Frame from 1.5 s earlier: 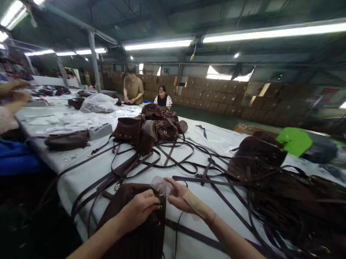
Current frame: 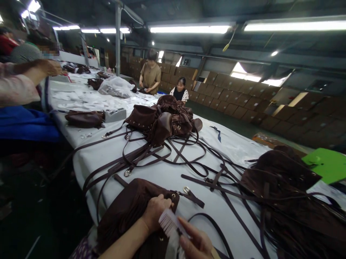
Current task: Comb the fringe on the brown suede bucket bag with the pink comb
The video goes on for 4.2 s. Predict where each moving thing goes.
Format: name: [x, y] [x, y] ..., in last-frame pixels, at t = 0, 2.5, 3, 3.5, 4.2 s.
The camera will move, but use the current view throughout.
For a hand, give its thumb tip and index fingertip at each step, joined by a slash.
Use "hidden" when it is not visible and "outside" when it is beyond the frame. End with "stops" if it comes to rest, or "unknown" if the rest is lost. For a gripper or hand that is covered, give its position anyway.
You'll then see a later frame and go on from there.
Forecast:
pink wide-tooth comb: [174, 226] [166, 214] [160, 218] [189, 213] [191, 214]
brown suede fringed bucket bag: [136, 219] [134, 219] [134, 215] [134, 212] [140, 211]
left hand: [168, 205]/[167, 211] [139, 214]/[152, 174] unknown
right hand: [181, 236]/[174, 217] [162, 202]/[159, 207] [167, 225]/[159, 208] [195, 213]/[195, 194] [158, 208]/[156, 192]

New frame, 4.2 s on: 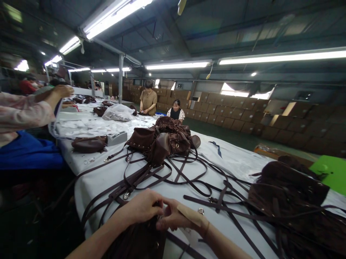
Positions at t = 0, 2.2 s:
pink wide-tooth comb: [190, 235] [165, 233]
brown suede fringed bucket bag: [139, 234] [133, 244]
left hand: [161, 211]/[162, 212] [124, 253]/[131, 246]
right hand: [157, 229]/[155, 213] [166, 235]/[164, 221]

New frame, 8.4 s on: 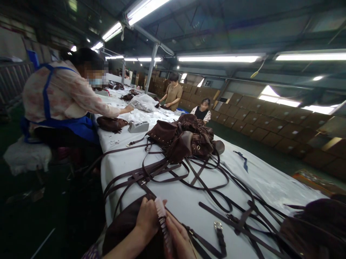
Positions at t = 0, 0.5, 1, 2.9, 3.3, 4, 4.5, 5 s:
pink wide-tooth comb: [164, 223] [161, 238] [158, 252] [234, 210] [152, 247] [207, 251] [184, 243] [171, 223]
brown suede fringed bucket bag: [138, 230] [144, 230] [144, 230] hidden [160, 211] [179, 235] stops
left hand: [164, 210]/[167, 207] [157, 195]/[158, 198] [164, 189]/[158, 189] unknown

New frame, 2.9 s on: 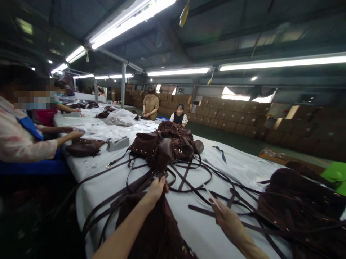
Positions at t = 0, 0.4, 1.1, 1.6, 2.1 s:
pink wide-tooth comb: [214, 201] outside [197, 251] [175, 251] [158, 236]
brown suede fringed bucket bag: hidden [150, 227] [170, 246] stops
right hand: [217, 207]/[210, 201] outside/[151, 246] outside/[187, 246] [178, 258]/outside [163, 252]/[161, 222]

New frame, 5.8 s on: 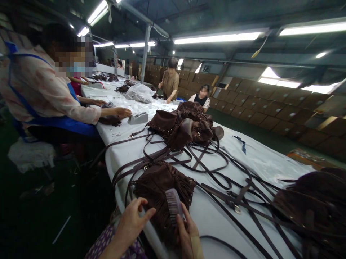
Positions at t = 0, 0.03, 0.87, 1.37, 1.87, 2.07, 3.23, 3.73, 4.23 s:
pink wide-tooth comb: [175, 209] [175, 209] [169, 201] [166, 197] [163, 198] [167, 195] [172, 225] hidden hidden
brown suede fringed bucket bag: [163, 198] [163, 198] [162, 195] [163, 189] [163, 196] [159, 193] hidden [155, 184] [152, 181]
left hand: [151, 207]/[145, 204] [155, 209]/[148, 204] [166, 208]/[159, 217] [162, 203]/[158, 211] [148, 179]/[147, 178] [160, 212]/[162, 186] unknown

